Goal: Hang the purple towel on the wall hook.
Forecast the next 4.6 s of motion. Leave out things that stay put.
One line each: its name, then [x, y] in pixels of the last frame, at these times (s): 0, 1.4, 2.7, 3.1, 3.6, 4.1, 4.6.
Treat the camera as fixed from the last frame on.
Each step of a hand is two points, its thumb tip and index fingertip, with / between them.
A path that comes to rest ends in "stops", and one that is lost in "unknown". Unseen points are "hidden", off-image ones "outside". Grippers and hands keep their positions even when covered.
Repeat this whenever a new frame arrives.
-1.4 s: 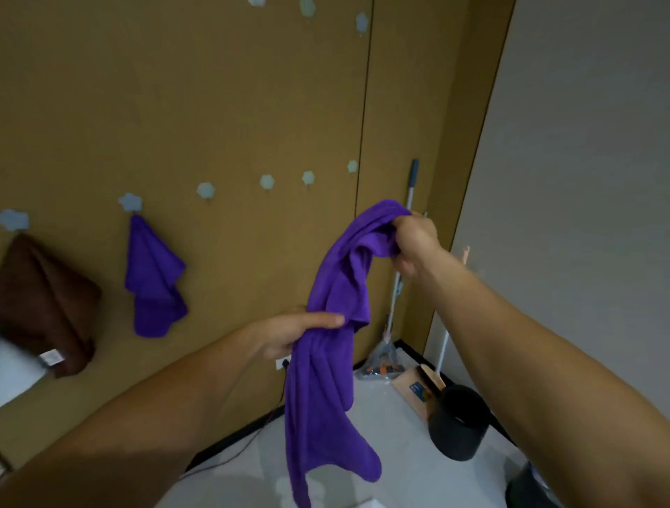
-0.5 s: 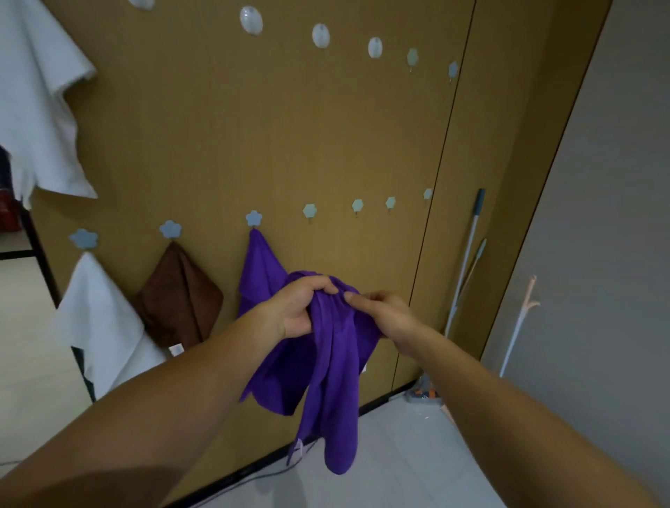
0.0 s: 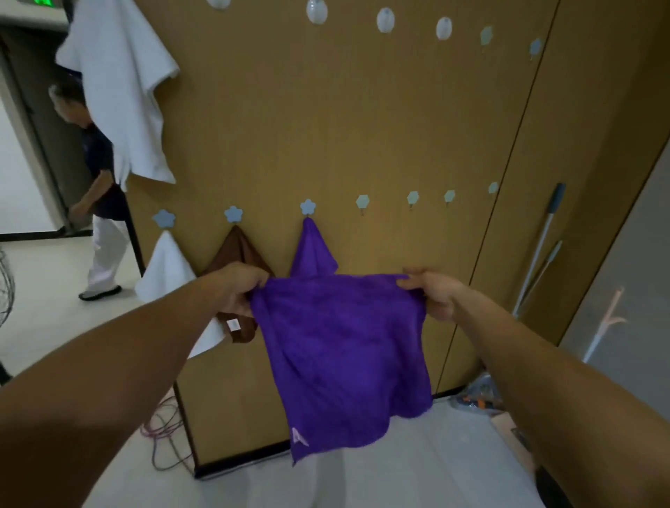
purple towel: [345, 356] [315, 333] [317, 323] [325, 312] [324, 328] [330, 326] [340, 314]
left hand: [261, 293]/[270, 291] [232, 270]/[225, 274] [231, 247]/[221, 243] [229, 237]/[222, 237] [235, 259]/[239, 246] [254, 256]/[252, 254] [261, 235]/[252, 232]
right hand: [397, 288]/[394, 277] [398, 263]/[398, 250] [407, 260]/[411, 258] [409, 247]/[414, 240] [415, 258]/[417, 248] [435, 265]/[419, 272] [413, 255]/[431, 252]

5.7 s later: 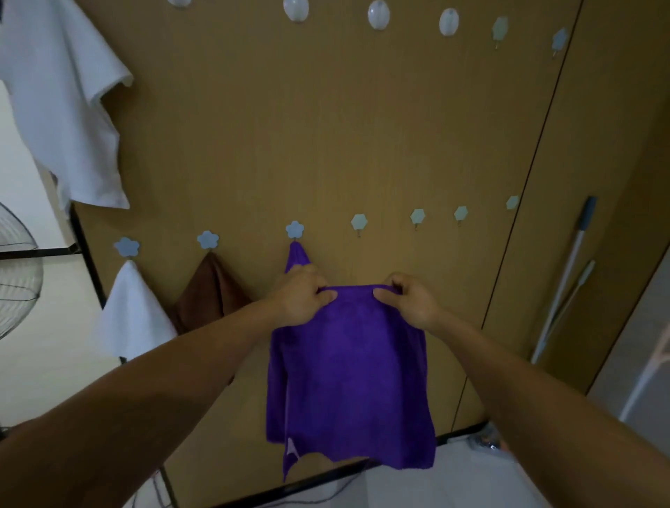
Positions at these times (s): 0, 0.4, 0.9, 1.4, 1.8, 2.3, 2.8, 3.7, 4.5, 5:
purple towel: [354, 375] [366, 313] [364, 306] [357, 284] [352, 296] [360, 295] [359, 297] [357, 294] stops
left hand: [334, 290]/[323, 305] [345, 256]/[346, 267] [353, 226]/[349, 234] [349, 229]/[341, 239] [357, 244]/[358, 252] [358, 251]/[356, 244] [354, 257]/[357, 249] [356, 251]/[356, 247] [355, 292]/[346, 289] [397, 418]/[392, 398]
right hand: [374, 290]/[386, 300] [382, 256]/[382, 259] [376, 227]/[383, 239] [369, 228]/[373, 234] [363, 244]/[372, 254] [366, 248]/[360, 239] [369, 265]/[365, 257] [365, 257]/[364, 251] [389, 298]/[396, 285] [443, 430]/[454, 412]

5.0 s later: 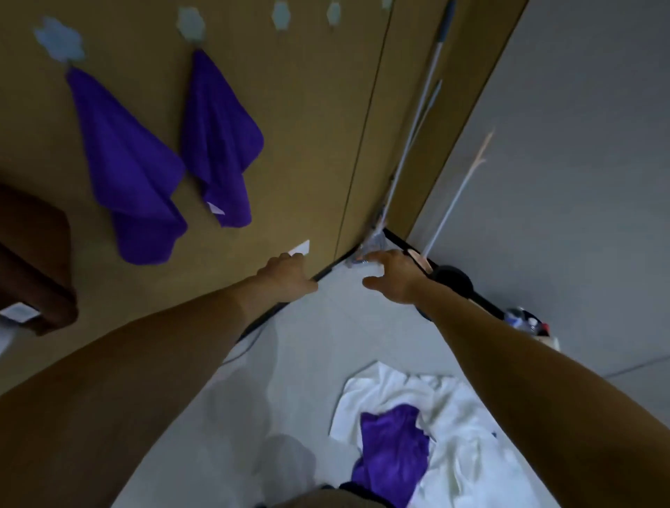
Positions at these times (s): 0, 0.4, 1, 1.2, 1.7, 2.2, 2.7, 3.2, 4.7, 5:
purple towel: [392, 452] [392, 452] [392, 452] [392, 452] [394, 452] [427, 429] [464, 333] [458, 249] [313, 252] [292, 266]
left hand: [315, 284]/[303, 265] [422, 344]/[405, 314] [459, 425]/[445, 412] [427, 440]/[415, 426] [386, 458]/[379, 452] [435, 417]/[431, 404] [507, 272]/[507, 287] [506, 239]/[489, 220] [273, 156]/[280, 171] [244, 135]/[239, 153]
right hand: [362, 279]/[366, 258] [465, 357]/[465, 338] [495, 441]/[493, 432] [452, 457]/[449, 454] [416, 477]/[426, 479] [444, 398]/[445, 389] [494, 308]/[495, 280] [577, 130]/[552, 151] [378, 158]/[362, 165] [349, 169]/[340, 173]

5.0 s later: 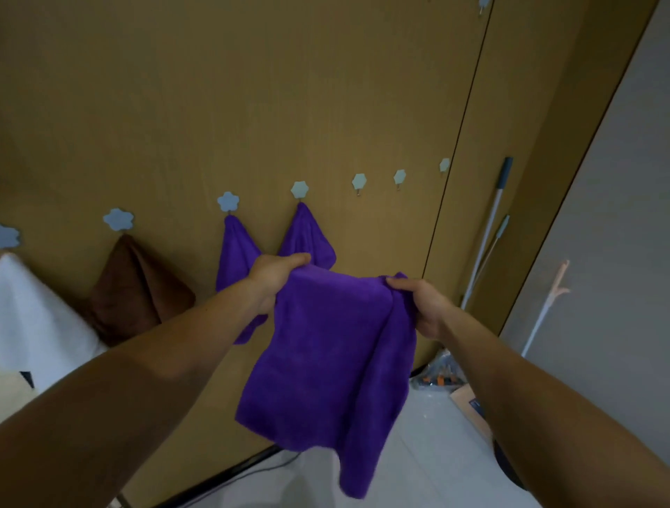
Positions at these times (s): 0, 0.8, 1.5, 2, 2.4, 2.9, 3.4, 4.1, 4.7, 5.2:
purple towel: [335, 361] [325, 309] [327, 312] [314, 308] [315, 327] [327, 317] [347, 314] [360, 312] [379, 300] [363, 282]
left hand: [310, 258]/[306, 269] [262, 224]/[266, 238] [246, 234]/[254, 243] [232, 235]/[240, 246] [247, 241]/[247, 245] [248, 254]/[254, 258] [276, 240]/[272, 242] [310, 260]/[299, 262] [355, 215]/[357, 222] [360, 217]/[361, 224]
right hand: [383, 286]/[376, 289] [409, 265]/[409, 276] [403, 253]/[403, 243] [403, 255]/[397, 251] [393, 258]/[382, 257] [422, 262]/[414, 263] [435, 257]/[428, 261] [422, 257]/[427, 266] [428, 225]/[416, 228] [384, 228]/[391, 232]

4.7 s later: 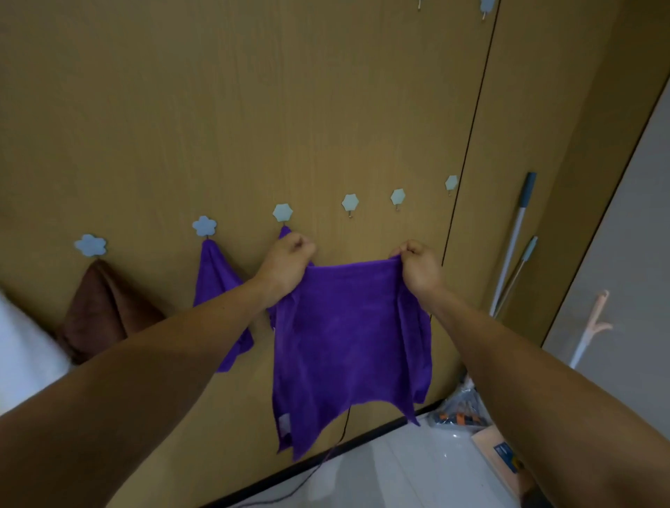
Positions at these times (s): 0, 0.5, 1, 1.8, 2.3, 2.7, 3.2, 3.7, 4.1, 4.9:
purple towel: [348, 340] [337, 320] [353, 298] [349, 260] [349, 271] stops
left hand: [316, 245]/[317, 252] [328, 246]/[329, 253] [334, 245]/[333, 254] [344, 202]/[338, 202] [348, 224]/[344, 230] [346, 230]/[342, 221] [348, 233]/[352, 229] [353, 242]/[352, 238] [351, 239]/[347, 236] [353, 253]/[343, 242]
right hand: [405, 255]/[389, 259] [357, 258]/[366, 261] [372, 251]/[370, 253] [359, 202]/[362, 208] [354, 220]/[363, 225] [360, 224]/[353, 216] [362, 231]/[355, 224] [359, 250]/[357, 246] [361, 251]/[366, 240] [369, 254]/[374, 240]

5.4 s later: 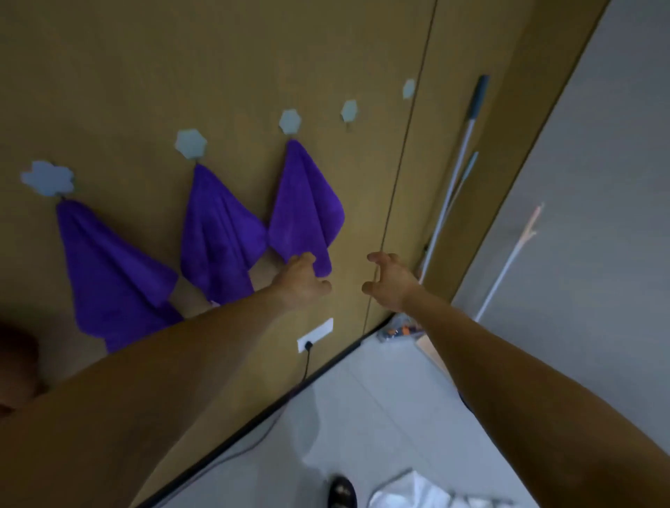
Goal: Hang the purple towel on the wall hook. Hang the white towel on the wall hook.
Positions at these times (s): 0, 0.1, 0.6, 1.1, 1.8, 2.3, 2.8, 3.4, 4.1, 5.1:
white towel: [408, 493] [408, 493] [408, 493] [408, 493] [408, 493] outside outside outside [551, 375] [344, 451]
left hand: [328, 283]/[309, 262] [349, 311]/[332, 293] [502, 437]/[478, 398] outside outside outside outside outside [665, 264]/[640, 292] [297, 361]/[283, 368]
right hand: [363, 287]/[371, 258] [388, 317]/[394, 288] [542, 462]/[540, 439] outside outside outside outside outside outside [506, 409]/[513, 402]

